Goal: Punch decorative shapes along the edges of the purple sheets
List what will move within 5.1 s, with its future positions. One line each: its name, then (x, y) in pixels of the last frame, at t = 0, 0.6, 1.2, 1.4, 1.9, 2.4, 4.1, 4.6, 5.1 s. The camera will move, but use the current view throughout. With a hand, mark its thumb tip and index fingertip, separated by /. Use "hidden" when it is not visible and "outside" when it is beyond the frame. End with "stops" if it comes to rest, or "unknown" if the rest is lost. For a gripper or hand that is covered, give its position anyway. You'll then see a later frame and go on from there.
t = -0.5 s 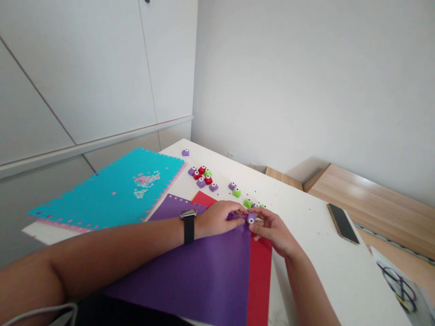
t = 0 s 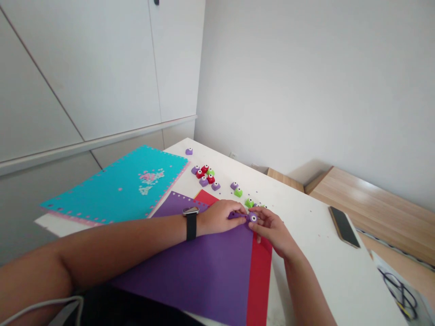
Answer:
small purple craft punch: (252, 218) (258, 226) (249, 224) (247, 223) (244, 224) (244, 221) (281, 226) (274, 226) (242, 209)
stack of purple, red and yellow sheets: (195, 261) (196, 263) (196, 264) (195, 265) (184, 262) stops
bunch of green and purple punches: (249, 202) (249, 202) (249, 202) (249, 202) (249, 202) (249, 202) (249, 202) (249, 202) (240, 197)
left hand: (246, 220)/(248, 218) (242, 222)/(267, 223) (248, 226)/(253, 216) (247, 225)/(249, 217) (242, 221)/(244, 219) (240, 222)/(241, 220) (239, 220)/(243, 210) (194, 167)/(199, 145) (207, 193)/(215, 167)
right hand: (251, 226)/(250, 212) (251, 221)/(249, 213) (248, 224)/(246, 215) (246, 224)/(245, 216) (249, 228)/(244, 219) (248, 227)/(244, 219) (272, 219)/(273, 212) (261, 220)/(266, 207) (235, 208)/(247, 187)

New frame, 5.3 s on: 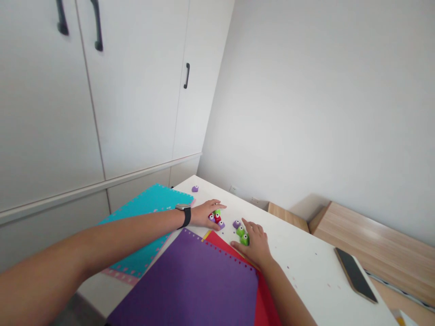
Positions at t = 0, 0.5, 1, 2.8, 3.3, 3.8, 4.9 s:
bunch of red, purple and green punches: (217, 218) (242, 225) (284, 249) (326, 294) (318, 281) (326, 291) (338, 310)
bunch of green and purple punches: (242, 234) (254, 233) (300, 263) (358, 319) (358, 319) hidden hidden
left hand: (218, 232)/(225, 207) (244, 242)/(249, 221) (288, 269)/(291, 246) (215, 223)/(215, 215) (271, 276)/(283, 268) (321, 273)/(334, 272) unknown
right hand: (234, 242)/(243, 219) (247, 237)/(249, 226) (291, 263)/(289, 251) unknown

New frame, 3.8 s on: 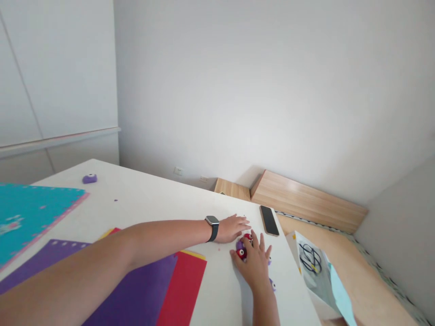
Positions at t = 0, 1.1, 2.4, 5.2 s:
stack of purple, red and yellow sheets: (119, 292) (119, 292) (119, 292) outside
bunch of red, purple and green punches: (244, 246) (252, 256) (259, 270) hidden
right hand: (236, 251)/(241, 241) (249, 259)/(251, 250) (256, 254)/(258, 253) (165, 200)/(170, 193)

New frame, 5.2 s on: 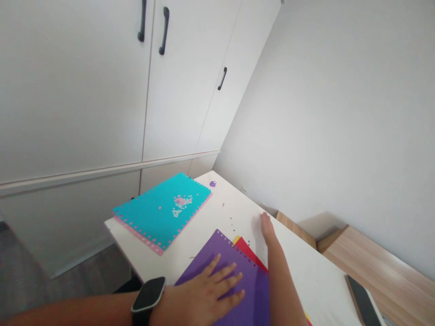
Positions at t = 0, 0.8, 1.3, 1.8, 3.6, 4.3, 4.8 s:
stack of purple, red and yellow sheets: (231, 281) (233, 298) (239, 286) stops
stack of turquoise and pink sheets: (164, 208) (164, 208) (164, 208) (164, 208) hidden (96, 214) (129, 200)
left hand: outside/(249, 299) outside outside (230, 323)/(247, 305) unknown

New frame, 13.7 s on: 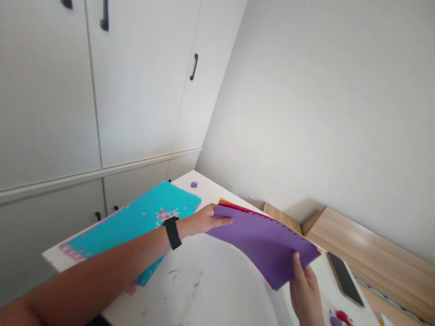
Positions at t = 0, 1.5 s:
stack of purple, red and yellow sheets: (265, 243) (244, 275)
left hand: (233, 223)/(237, 217) (218, 230)/(220, 220)
right hand: (296, 255)/(285, 248) (281, 257)/(273, 261)

